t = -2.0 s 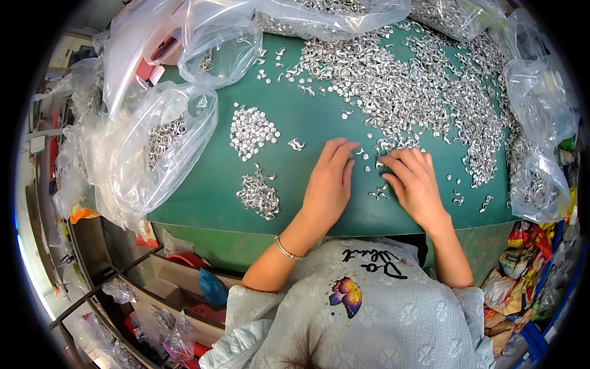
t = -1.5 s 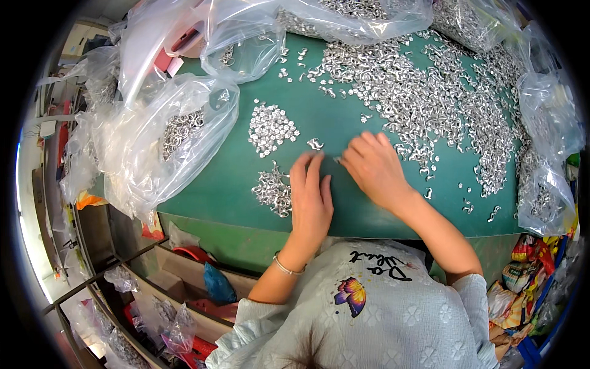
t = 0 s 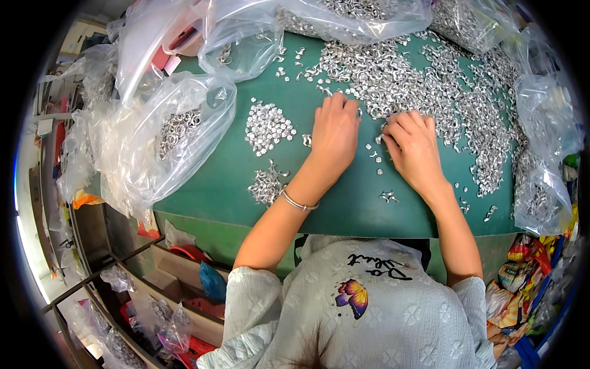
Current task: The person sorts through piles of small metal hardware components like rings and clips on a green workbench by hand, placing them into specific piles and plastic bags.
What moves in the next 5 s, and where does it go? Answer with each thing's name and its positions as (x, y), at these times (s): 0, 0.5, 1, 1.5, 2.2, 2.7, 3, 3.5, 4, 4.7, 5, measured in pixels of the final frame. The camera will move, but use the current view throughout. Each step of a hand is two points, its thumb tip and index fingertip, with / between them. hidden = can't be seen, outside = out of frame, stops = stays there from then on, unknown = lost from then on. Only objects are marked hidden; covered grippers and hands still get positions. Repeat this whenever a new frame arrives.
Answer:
small silver metal clip: (358, 113) (361, 129) (320, 142) (320, 142) hidden hidden hidden hidden hidden hidden hidden
small silver metal piece: hidden hidden hidden hidden hidden hidden hidden hidden hidden (390, 176) (440, 200)
left hand: (353, 119)/(356, 103) (362, 137)/(364, 123) (368, 197)/(373, 178) (332, 181)/(331, 163) (331, 160)/(331, 154) (317, 165)/(316, 155) (320, 148)/(317, 140) (292, 193)/(290, 184) (366, 163)/(372, 146) (380, 181)/(381, 160) (418, 200)/(425, 181)
right hand: (387, 138)/(388, 136) (399, 192)/(397, 185) (395, 165)/(396, 162) (333, 141)/(334, 138) (389, 144)/(388, 133) (381, 153)/(381, 141) (376, 158)/(376, 147) (394, 160)/(391, 142) (411, 165)/(415, 149) (394, 196)/(402, 174) (446, 210)/(450, 209)

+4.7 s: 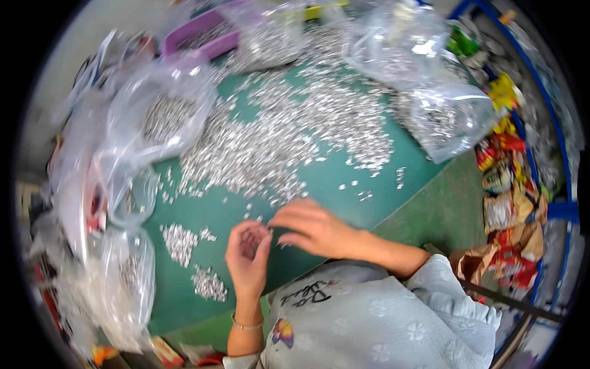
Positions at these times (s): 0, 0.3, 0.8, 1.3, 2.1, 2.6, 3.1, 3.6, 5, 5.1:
small silver metal piece: (270, 229) (322, 218) hidden hidden hidden hidden hidden hidden hidden hidden
small silver metal clip: hidden hidden hidden hidden hidden (259, 228) (220, 234) (225, 225) hidden hidden
left hand: (268, 236)/(257, 222) (306, 230)/(302, 211) (263, 237)/(259, 224) (269, 225)/(262, 211) (301, 247)/(285, 226) (259, 234)/(254, 227) (224, 240)/(208, 232) (208, 238)/(194, 224) (268, 234)/(260, 220) (270, 233)/(262, 218)
right hand: (284, 241)/(276, 222) (336, 220)/(339, 216) (464, 135)/(467, 133) (332, 212)/(330, 198) (321, 216)/(317, 205) (309, 222)/(306, 216) (247, 212)/(238, 203) (299, 194)/(289, 182) (288, 205)/(288, 200) (287, 204)/(287, 200)

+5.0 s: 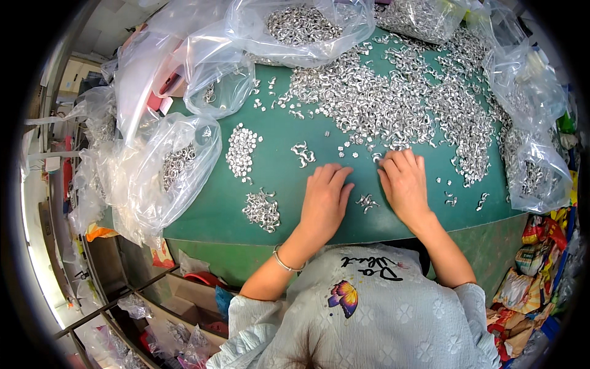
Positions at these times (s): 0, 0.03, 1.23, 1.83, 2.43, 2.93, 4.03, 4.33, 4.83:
left hand: (351, 186)/(352, 169) (353, 186)/(355, 168) (328, 143)/(327, 130) (360, 151)/(357, 140) (164, 179)/(155, 167) (352, 172)/(351, 149) (341, 165)/(341, 156) (277, 165)/(273, 158) (300, 166)/(291, 152)
right hand: (382, 169)/(385, 165) (382, 168)/(385, 164) (362, 143)/(357, 124) (373, 147)/(373, 140) (365, 127)/(359, 102) (400, 166)/(398, 149) (390, 159)/(391, 144) (382, 157)/(377, 123) (395, 171)/(390, 139)

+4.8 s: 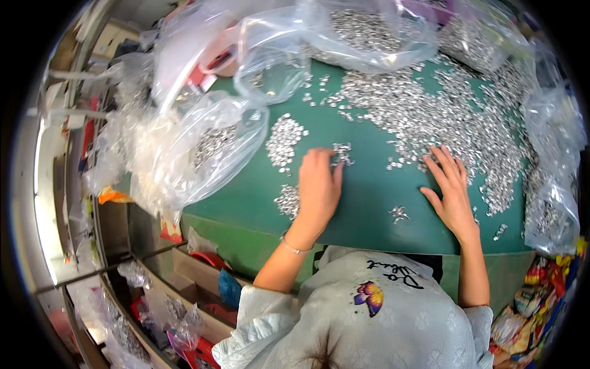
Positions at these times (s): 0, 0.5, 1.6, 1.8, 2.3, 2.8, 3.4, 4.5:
small silver metal clip: hidden hidden (431, 157) (407, 169) (341, 157) hidden hidden hidden
left hand: (340, 167)/(335, 151) (373, 169)/(376, 148) (405, 154)/(406, 147) (400, 171)/(403, 163) (343, 162)/(344, 149) (392, 169)/(395, 148) (393, 168)/(396, 149) (419, 173)/(422, 158)
right hand: (427, 188)/(429, 158) (427, 183)/(428, 168) (428, 158)/(427, 157) (410, 171)/(410, 168) (415, 166)/(418, 154) (431, 169)/(433, 157) (433, 174)/(439, 168) (439, 169)/(445, 158)

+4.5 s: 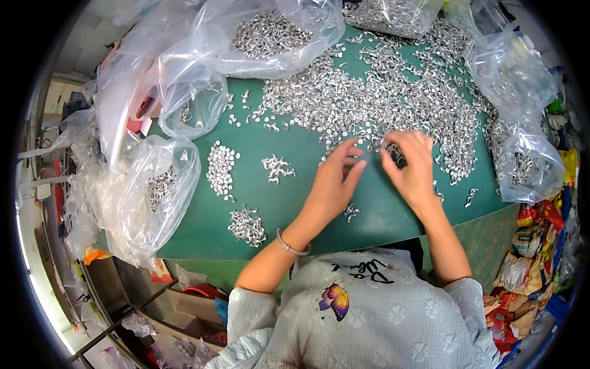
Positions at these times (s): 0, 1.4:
left hand: (362, 164)/(362, 147) (374, 160)/(379, 143)
right hand: (384, 152)/(386, 140) (407, 134)/(408, 127)

